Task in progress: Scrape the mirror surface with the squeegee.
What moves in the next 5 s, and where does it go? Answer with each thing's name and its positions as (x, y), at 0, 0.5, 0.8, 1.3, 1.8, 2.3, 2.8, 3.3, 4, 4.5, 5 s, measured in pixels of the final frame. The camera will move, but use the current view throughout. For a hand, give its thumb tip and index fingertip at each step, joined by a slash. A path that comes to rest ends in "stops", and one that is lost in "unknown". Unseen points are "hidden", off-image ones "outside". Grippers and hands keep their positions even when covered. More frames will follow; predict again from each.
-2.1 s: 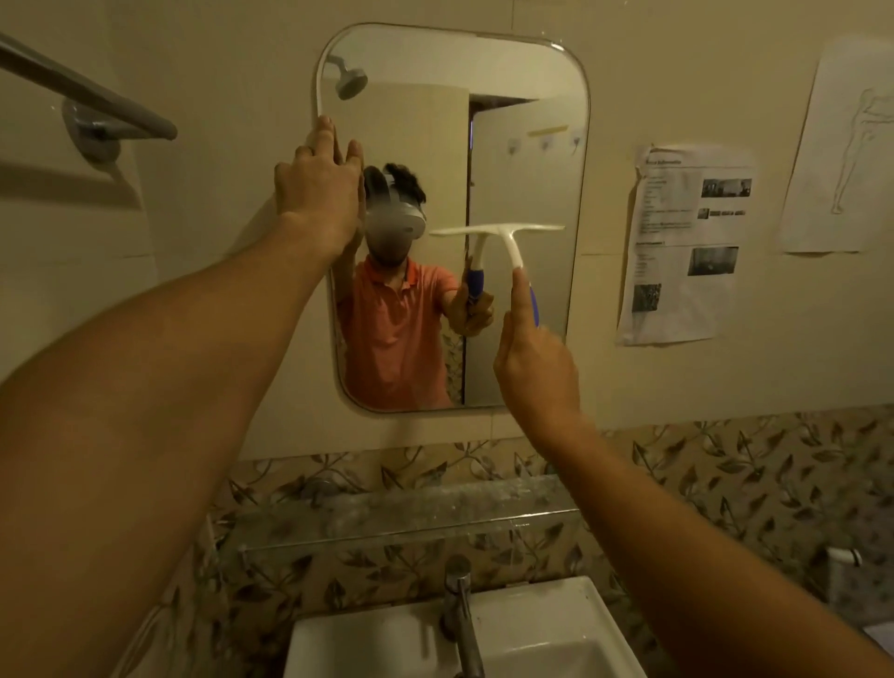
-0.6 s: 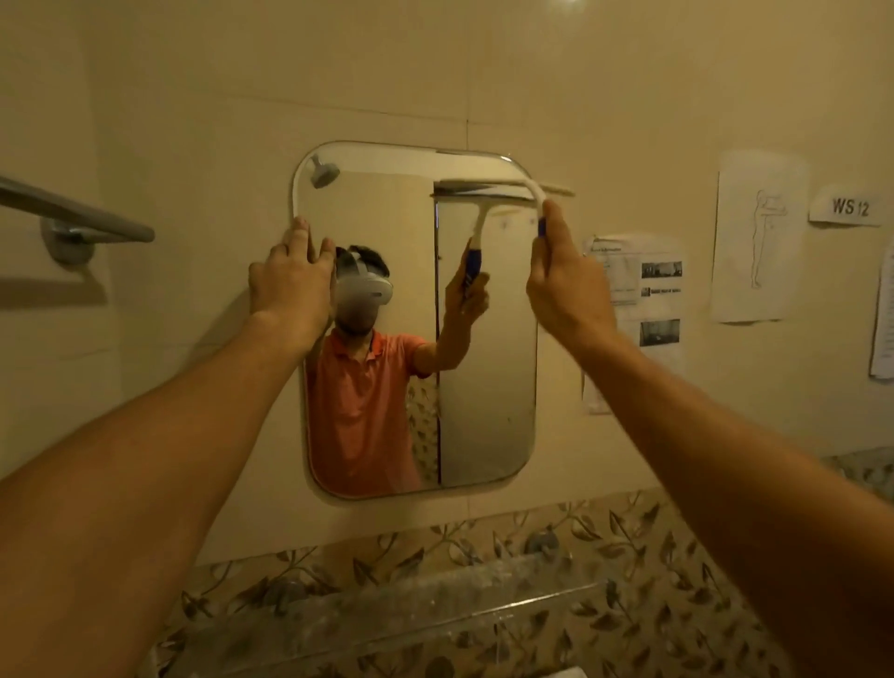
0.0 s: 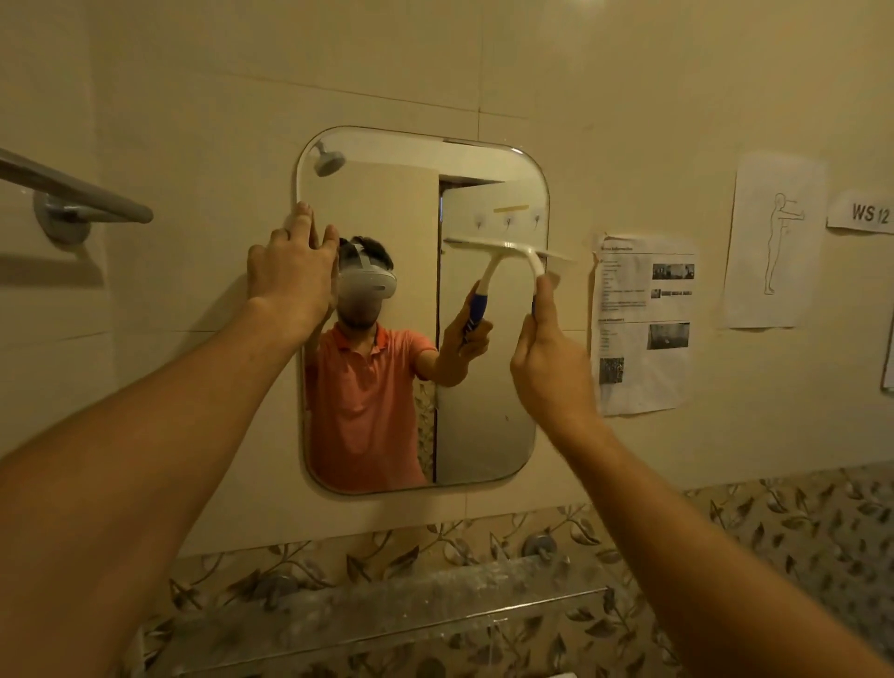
white and blue squeegee: (538, 270) (547, 280) (498, 153) (475, 234) (476, 340) (382, 142) (387, 302) (389, 254) (366, 238) (383, 379) (452, 204)
left hand: (322, 287)/(327, 220) (324, 290)/(327, 221) (326, 289)/(326, 218) (327, 296)/(307, 252) (331, 334)/(307, 295) (329, 341)/(300, 293) (326, 348)/(298, 305) (323, 364)/(296, 307) (328, 370)/(298, 311) (277, 326)/(300, 256) (297, 331)/(302, 268)
right hand: (527, 318)/(553, 264) (534, 322)/(558, 274) (493, 196)/(513, 137) (460, 295)/(488, 235) (471, 399)/(493, 337) (391, 217)/(396, 139) (407, 388)/(409, 317) (391, 319)/(405, 255) (369, 319)/(381, 238) (396, 470)/(404, 395) (440, 258)/(461, 198)

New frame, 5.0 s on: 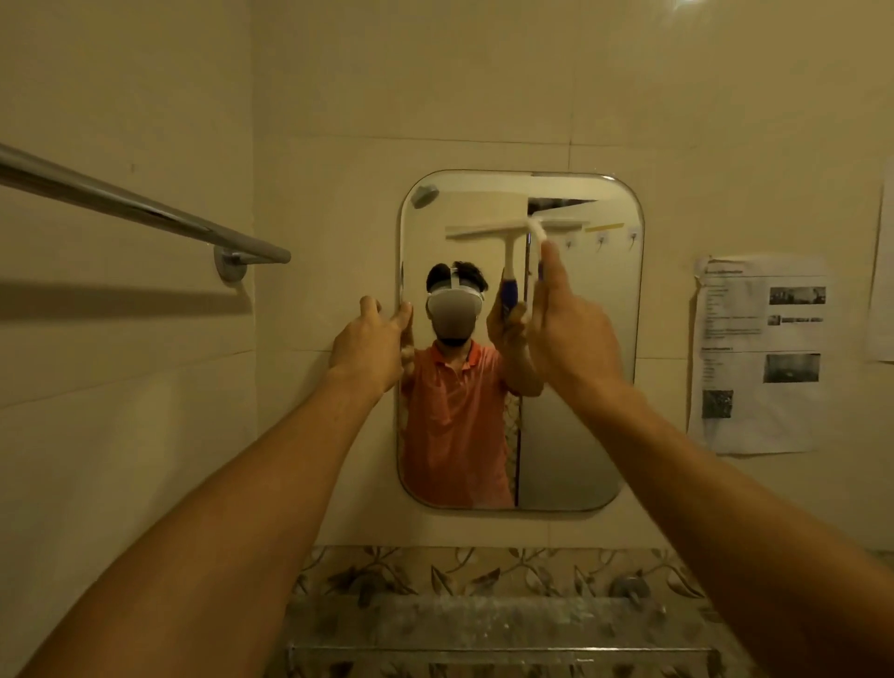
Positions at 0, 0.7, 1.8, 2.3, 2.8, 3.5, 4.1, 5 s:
white and blue squeegee: (542, 239) (513, 321) (611, 186) (556, 335) (547, 409) (616, 295) (577, 440) (553, 448)
left hand: (397, 353)/(403, 297) (405, 363)/(404, 301) (409, 370)/(404, 309) (409, 371)/(404, 317) (406, 371)/(403, 307) stops
right hand: (530, 290)/(551, 233) (501, 388)/(526, 322) (594, 239)/(625, 175) (527, 387)/(567, 337) (529, 458)/(559, 407) (594, 336)/(630, 294) (559, 483)/(588, 437) (527, 504)/(564, 457)

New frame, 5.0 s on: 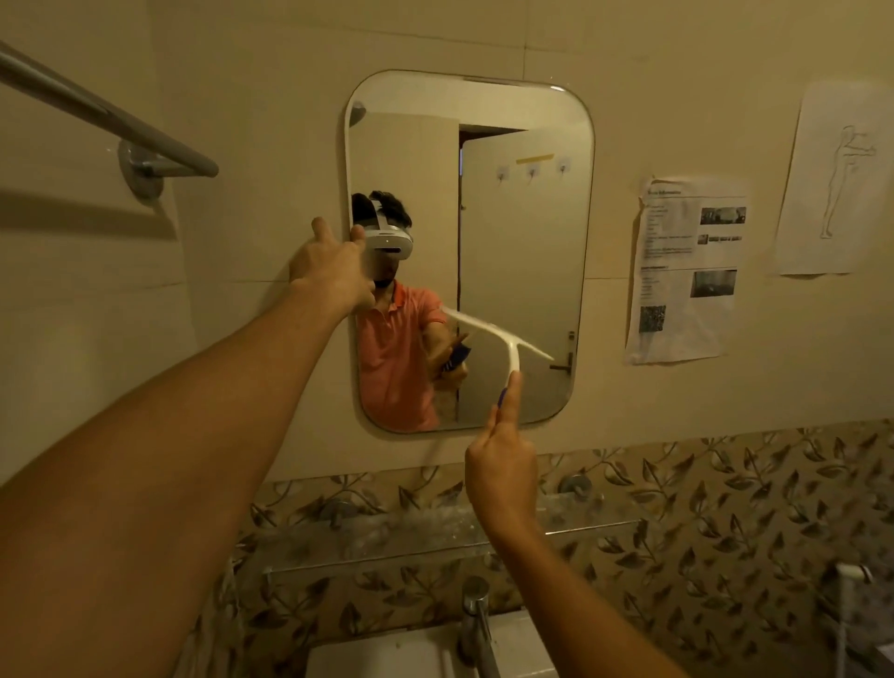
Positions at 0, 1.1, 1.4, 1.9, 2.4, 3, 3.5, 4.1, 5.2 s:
white and blue squeegee: (514, 362) (435, 353) (502, 379) (486, 389) (447, 364) (491, 422) (434, 402) (526, 431) (590, 351)
left hand: (365, 296)/(354, 228) (353, 298)/(355, 233) (354, 301)/(356, 237) (350, 299)/(355, 235) (349, 300)/(352, 238) (355, 301)/(355, 241) (358, 301)/(355, 244) (401, 316)/(359, 244) (397, 321)/(359, 244)
right hand: (492, 415)/(525, 369) (480, 414)/(466, 360) (535, 455)/(532, 391) (521, 463)/(514, 398) (487, 433)/(472, 373) (537, 498)/(522, 426) (498, 435)/(462, 398) (585, 480)/(559, 436) (589, 408)/(610, 361)

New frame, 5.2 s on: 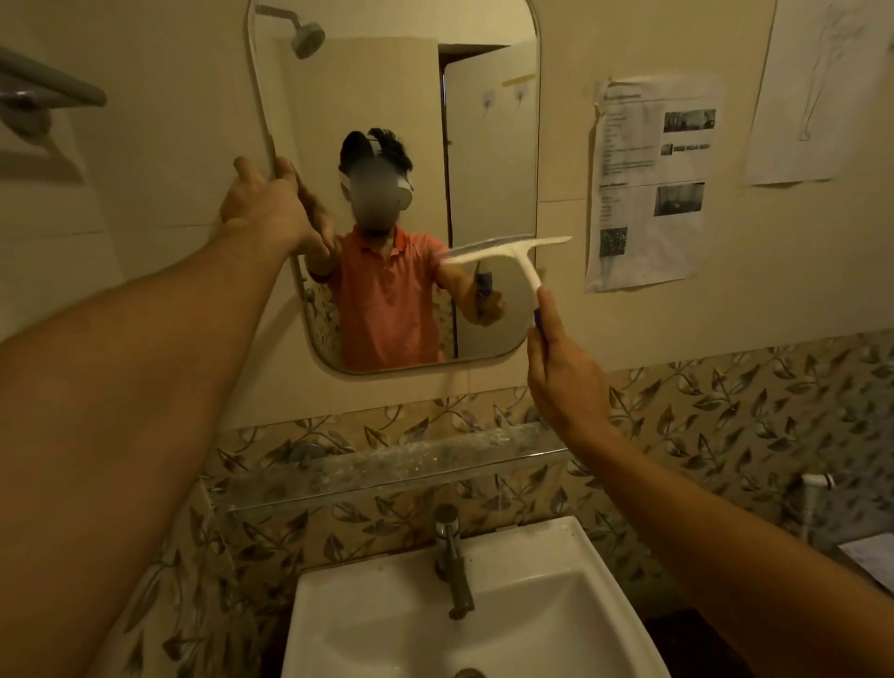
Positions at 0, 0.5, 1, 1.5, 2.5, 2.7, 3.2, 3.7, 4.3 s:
white and blue squeegee: (532, 275) (522, 324) (463, 391) (492, 13) (542, 1) outside (432, 127) outside (463, 169)
left hand: (332, 257)/(284, 176) (323, 246)/(280, 176) (318, 247)/(279, 164) (308, 235)/(279, 157) (307, 246)/(279, 153) (306, 241)/(279, 156) (301, 249)/(281, 164) (303, 244)/(280, 163) (309, 248)/(280, 166)
right hand: (533, 334)/(553, 284) (500, 360)/(535, 330) (449, 427)/(478, 395) (486, 69)/(513, 3) (522, 44)/outside (492, 32)/outside (404, 188)/(447, 128) (490, 31)/outside (438, 227)/(475, 171)

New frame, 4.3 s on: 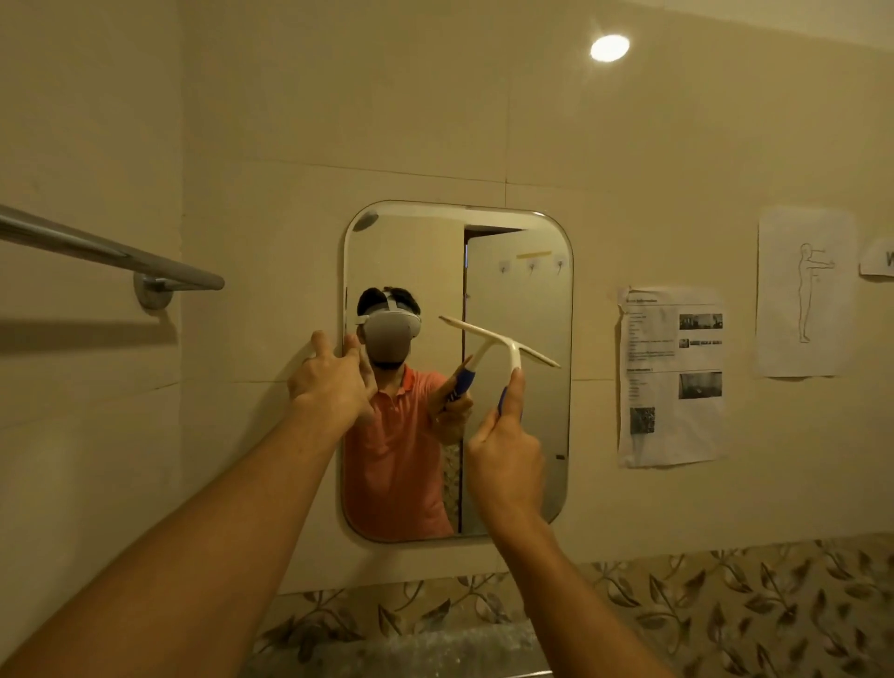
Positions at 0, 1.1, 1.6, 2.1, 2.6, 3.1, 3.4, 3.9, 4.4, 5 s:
white and blue squeegee: (515, 362) (421, 253) (466, 348) (394, 228) (446, 334) (504, 266) (507, 234) (474, 358) (554, 241) (533, 349)
left hand: (362, 414)/(349, 339) (360, 422)/(348, 341) (358, 424)/(347, 333) (356, 425)/(346, 336) (358, 436)/(341, 341) (360, 433)/(342, 341) (358, 431)/(343, 343) (357, 432)/(342, 344) (361, 432)/(342, 344) (357, 424)/(341, 341)
right hand: (490, 410)/(526, 365) (431, 316)/(436, 249) (477, 414)/(485, 355) (406, 266)/(406, 216) (463, 397)/(467, 336) (508, 307)/(517, 259) (497, 272)/(517, 221) (460, 403)/(483, 353) (540, 270)/(564, 233) (517, 383)/(545, 343)

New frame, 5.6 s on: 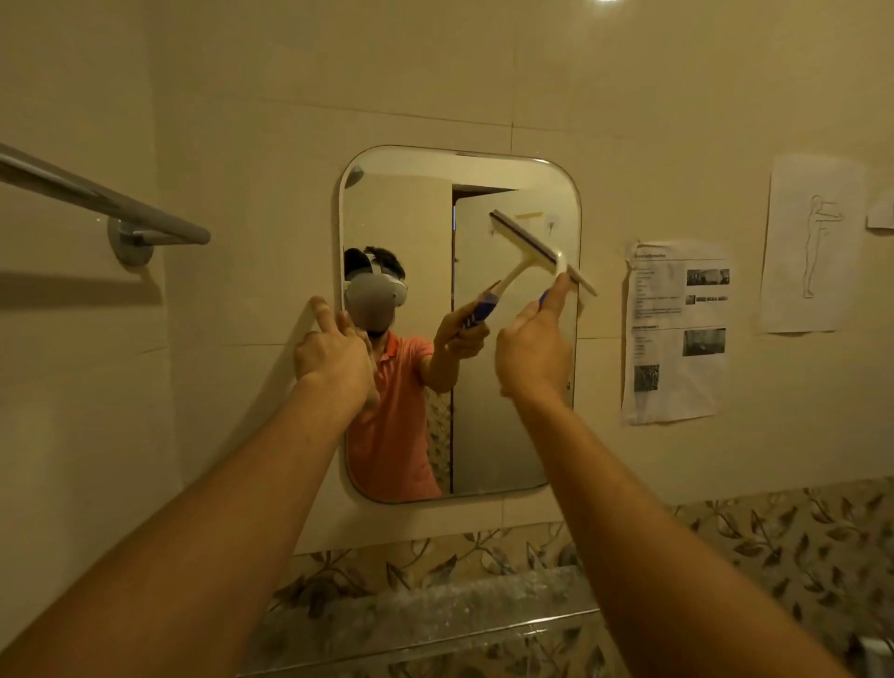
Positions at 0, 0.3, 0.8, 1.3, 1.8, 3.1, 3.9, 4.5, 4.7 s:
white and blue squeegee: (562, 273) (515, 348) (471, 183) (464, 314) (455, 284) (482, 303) (487, 381) (582, 203) (576, 198)
left hand: (366, 395)/(342, 303) (364, 395)/(342, 302) (382, 409)/(334, 323) (376, 416)/(341, 325) (375, 418)/(337, 326) (343, 416)/(339, 328) stops
right hand: (531, 304)/(574, 268) (486, 387)/(527, 348) (467, 239)/(489, 178) (457, 390)/(478, 323) (457, 329)/(476, 278) (477, 360)/(496, 304) (467, 442)/(499, 390) (577, 216)/(587, 198) (564, 218)/(583, 194)

